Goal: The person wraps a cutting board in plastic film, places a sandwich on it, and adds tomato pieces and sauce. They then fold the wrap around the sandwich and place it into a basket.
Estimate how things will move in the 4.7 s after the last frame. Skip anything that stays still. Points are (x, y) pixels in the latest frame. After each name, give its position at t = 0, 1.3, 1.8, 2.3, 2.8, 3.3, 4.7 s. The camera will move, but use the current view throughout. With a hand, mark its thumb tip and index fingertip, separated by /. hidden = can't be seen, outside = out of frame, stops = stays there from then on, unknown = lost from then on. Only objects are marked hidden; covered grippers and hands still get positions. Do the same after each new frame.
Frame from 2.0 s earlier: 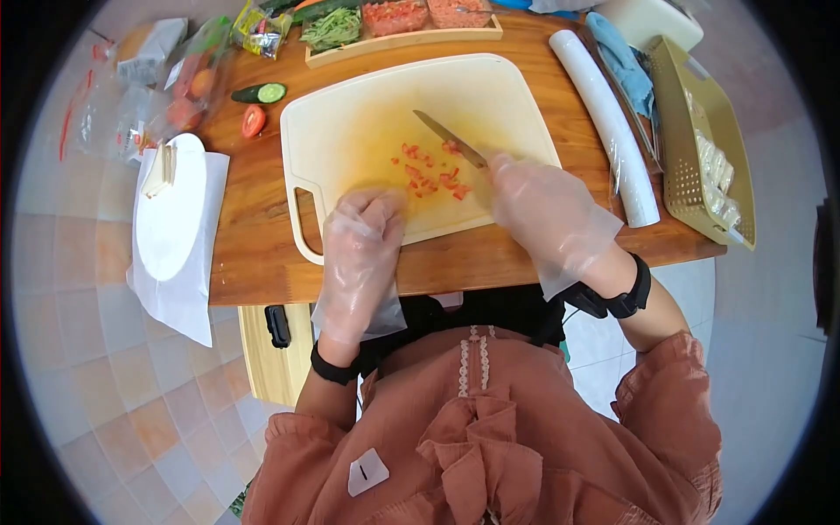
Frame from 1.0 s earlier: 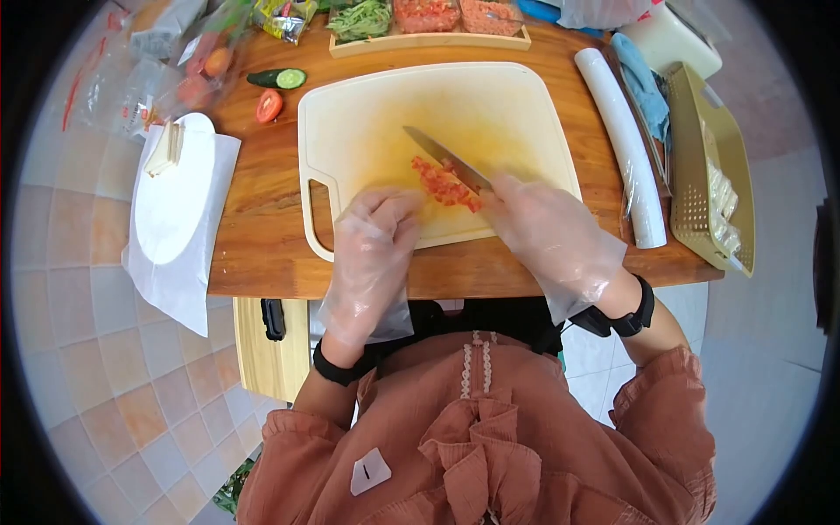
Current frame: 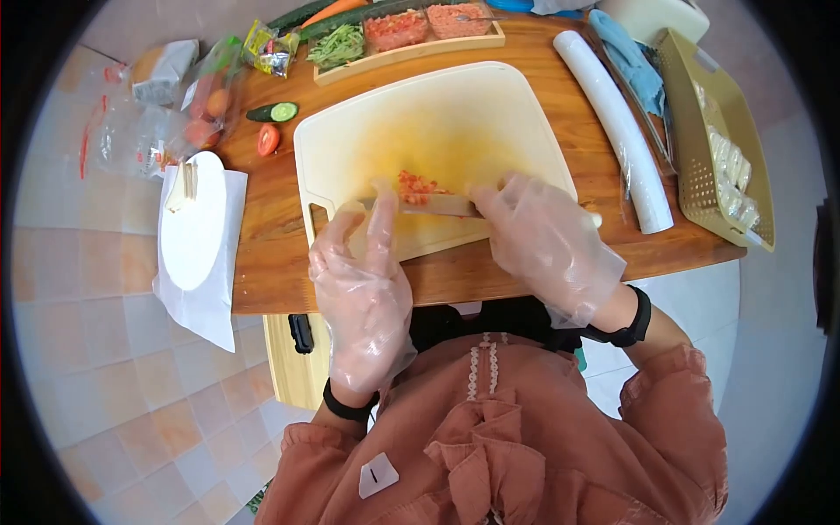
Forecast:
kitchen knife with pale handle: (470, 207) (539, 265) (509, 282) (474, 272) (459, 258) (445, 126) (438, 24)
pile of diced tomato: (420, 188) (420, 188) (435, 203) (429, 201) (415, 189) (393, 57) (399, 27)
left hand: (376, 260)/(382, 197) (373, 220)/(370, 171) (406, 214)/(419, 180) (418, 223)/(419, 187) (418, 191)/(410, 171) (395, 81)/(394, 50) (371, 27)/outside
right hand: (501, 218)/(494, 209) (551, 287)/(536, 256) (519, 301)/(511, 258) (480, 288)/(474, 248) (465, 279)/(464, 245) (448, 133)/(441, 106) (442, 33)/(439, 24)

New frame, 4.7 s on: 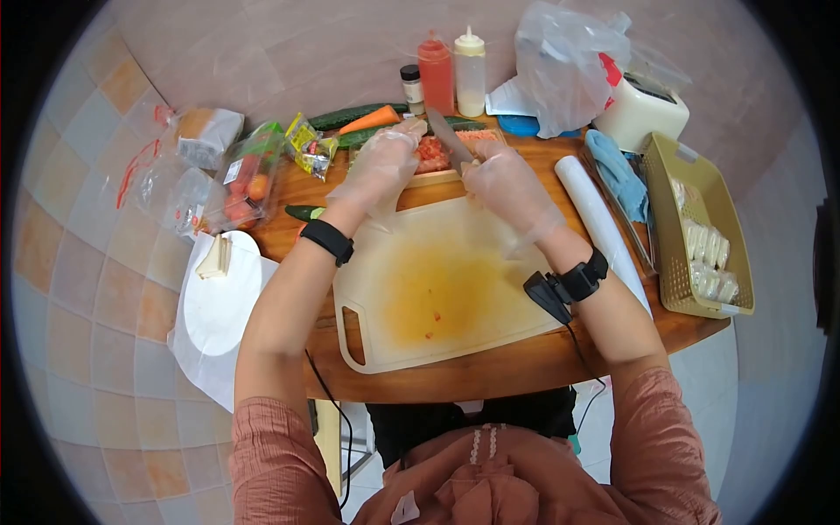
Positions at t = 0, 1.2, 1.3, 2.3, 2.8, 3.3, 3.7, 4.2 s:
kitchen knife with pale handle: (463, 159) (494, 223) (492, 222) (499, 221) (500, 221) (504, 218) stops
left hand: (406, 152)/(420, 122) (414, 310)/(423, 271) (414, 302)/(419, 272) (437, 316)/(438, 313) (428, 328)/(429, 324) (406, 249)/(413, 248) (405, 143)/(413, 140) (408, 236)/(414, 233)
right hand: (466, 168)/(463, 158) (501, 226)/(490, 220) (500, 226)/(490, 222) (503, 222)/(493, 217) (504, 219)/(494, 209) (508, 220)/(497, 206) (517, 214)/(504, 204) (511, 217)/(500, 205)

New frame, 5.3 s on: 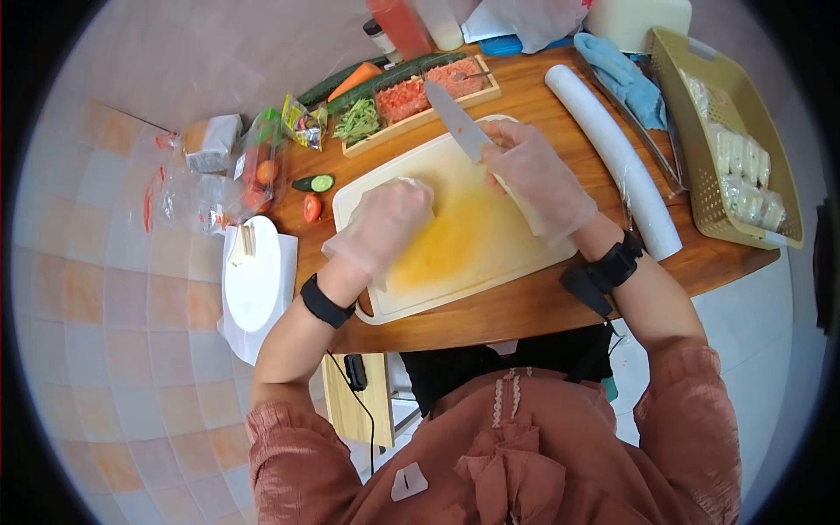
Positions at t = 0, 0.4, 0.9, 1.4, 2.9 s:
kitchen knife with pale handle: (482, 150) (482, 150) (485, 146) (465, 191) (484, 190)
left hand: (413, 204)/(409, 208) (349, 105)/(344, 113) (369, 89)/(369, 91) (365, 228)/(367, 223) (366, 100)/(375, 101)
right hand: (481, 153)/(476, 138) (483, 152)/(473, 142) (486, 146)/(476, 132) (472, 182)/(460, 175) (477, 190)/(467, 174)

